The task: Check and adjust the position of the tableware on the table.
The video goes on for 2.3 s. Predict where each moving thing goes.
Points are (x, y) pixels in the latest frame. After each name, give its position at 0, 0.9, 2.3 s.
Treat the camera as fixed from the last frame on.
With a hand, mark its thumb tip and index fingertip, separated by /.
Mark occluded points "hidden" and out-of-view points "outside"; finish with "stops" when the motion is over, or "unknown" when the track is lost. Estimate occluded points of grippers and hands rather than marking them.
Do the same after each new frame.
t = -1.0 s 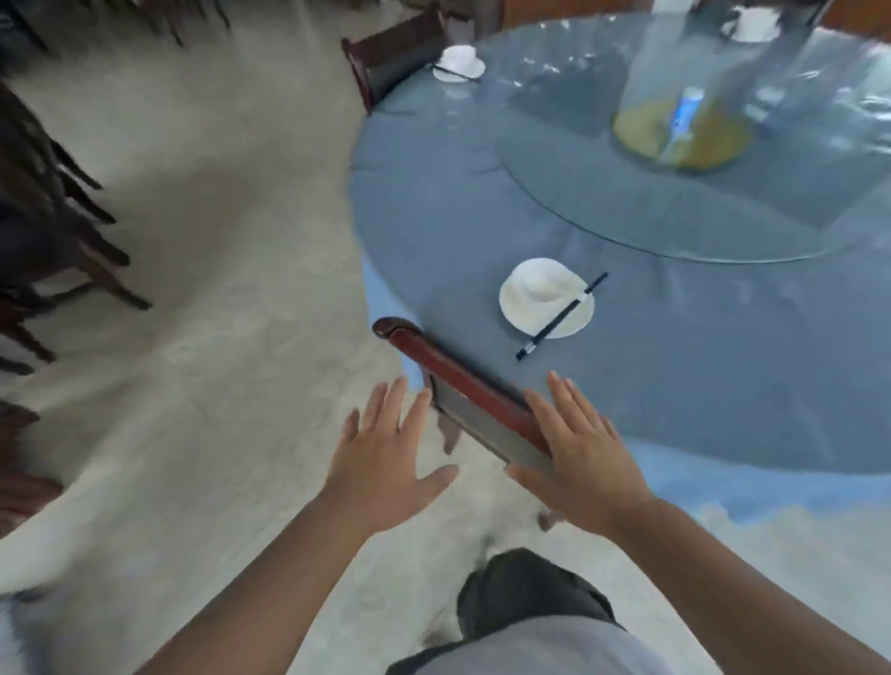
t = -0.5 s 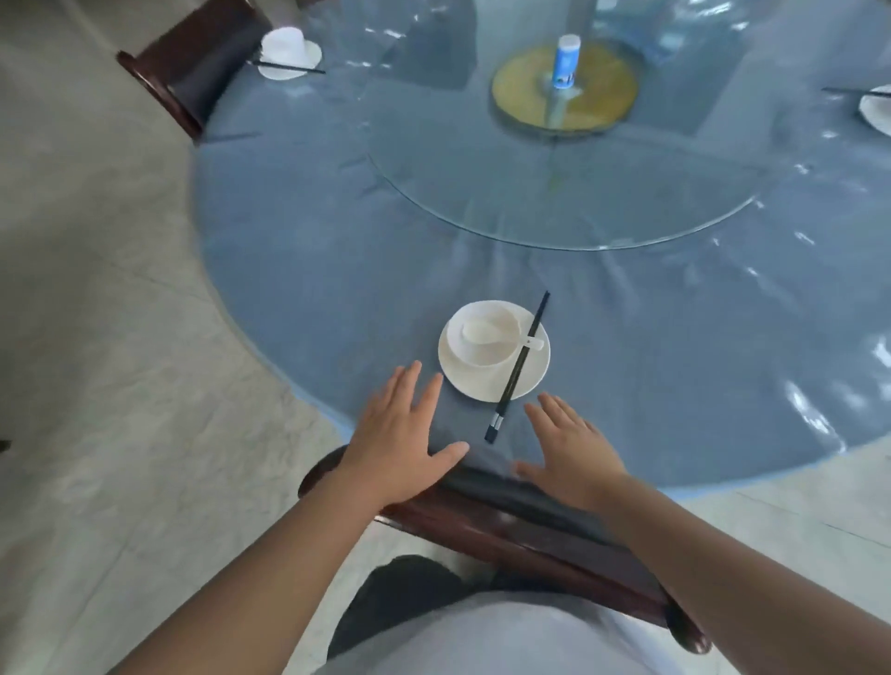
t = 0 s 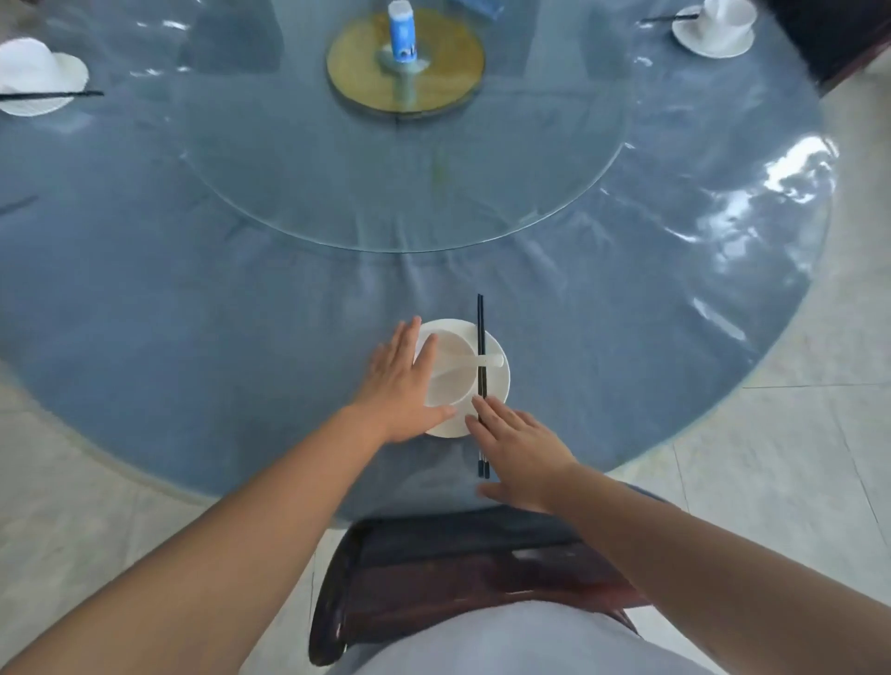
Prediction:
white saucer plate: (465, 397) (450, 378) (454, 378)
white ceramic spoon: (464, 363) (475, 370) (479, 375)
left hand: (455, 408)/(430, 331) (470, 409)/(436, 340) (463, 432)/(433, 349)
right hand: (473, 484)/(468, 408) (485, 474)/(474, 400) (504, 359)/(514, 360)

